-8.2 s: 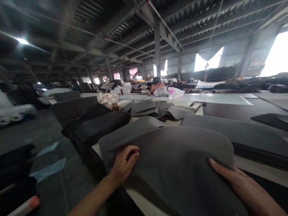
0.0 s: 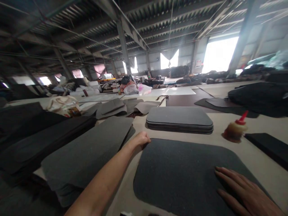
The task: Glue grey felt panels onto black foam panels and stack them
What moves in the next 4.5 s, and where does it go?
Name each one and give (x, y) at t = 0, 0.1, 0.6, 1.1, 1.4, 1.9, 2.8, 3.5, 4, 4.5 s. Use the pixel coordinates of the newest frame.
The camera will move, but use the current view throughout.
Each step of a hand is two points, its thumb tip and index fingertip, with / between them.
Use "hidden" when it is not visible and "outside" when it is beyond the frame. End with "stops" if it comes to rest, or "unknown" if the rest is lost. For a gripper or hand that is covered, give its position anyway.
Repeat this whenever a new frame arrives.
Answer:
left hand: (152, 141)/(149, 141) (152, 141)/(149, 141) (152, 139)/(149, 139) (152, 137)/(149, 139) (152, 137)/(149, 138) (151, 137)/(150, 136) (172, 166)/(167, 147) (150, 145)/(149, 139) (208, 200)/(191, 167) (155, 185)/(145, 160)
right hand: (221, 193)/(214, 173) (221, 193)/(214, 173) (249, 176)/(244, 169) unknown

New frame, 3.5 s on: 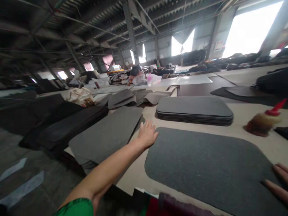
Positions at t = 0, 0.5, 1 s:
left hand: (160, 134)/(159, 128) (222, 188)/(204, 157) (166, 169)/(155, 147)

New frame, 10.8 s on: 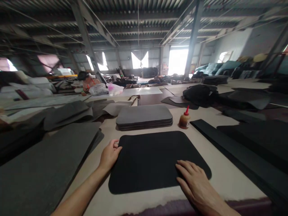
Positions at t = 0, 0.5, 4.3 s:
black foam panel: (155, 159) (155, 159) (156, 145)
left hand: (121, 147)/(119, 142) (130, 149)/(127, 142) unknown
right hand: (179, 176)/(174, 166) (182, 173)/(177, 164) (181, 126)/(184, 123)

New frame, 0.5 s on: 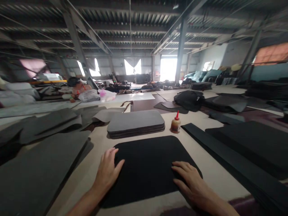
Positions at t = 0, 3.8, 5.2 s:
black foam panel: (148, 167) (149, 152) (149, 152)
right hand: (175, 179)/(170, 170) (173, 131)/(176, 127) (170, 131)/(177, 124)

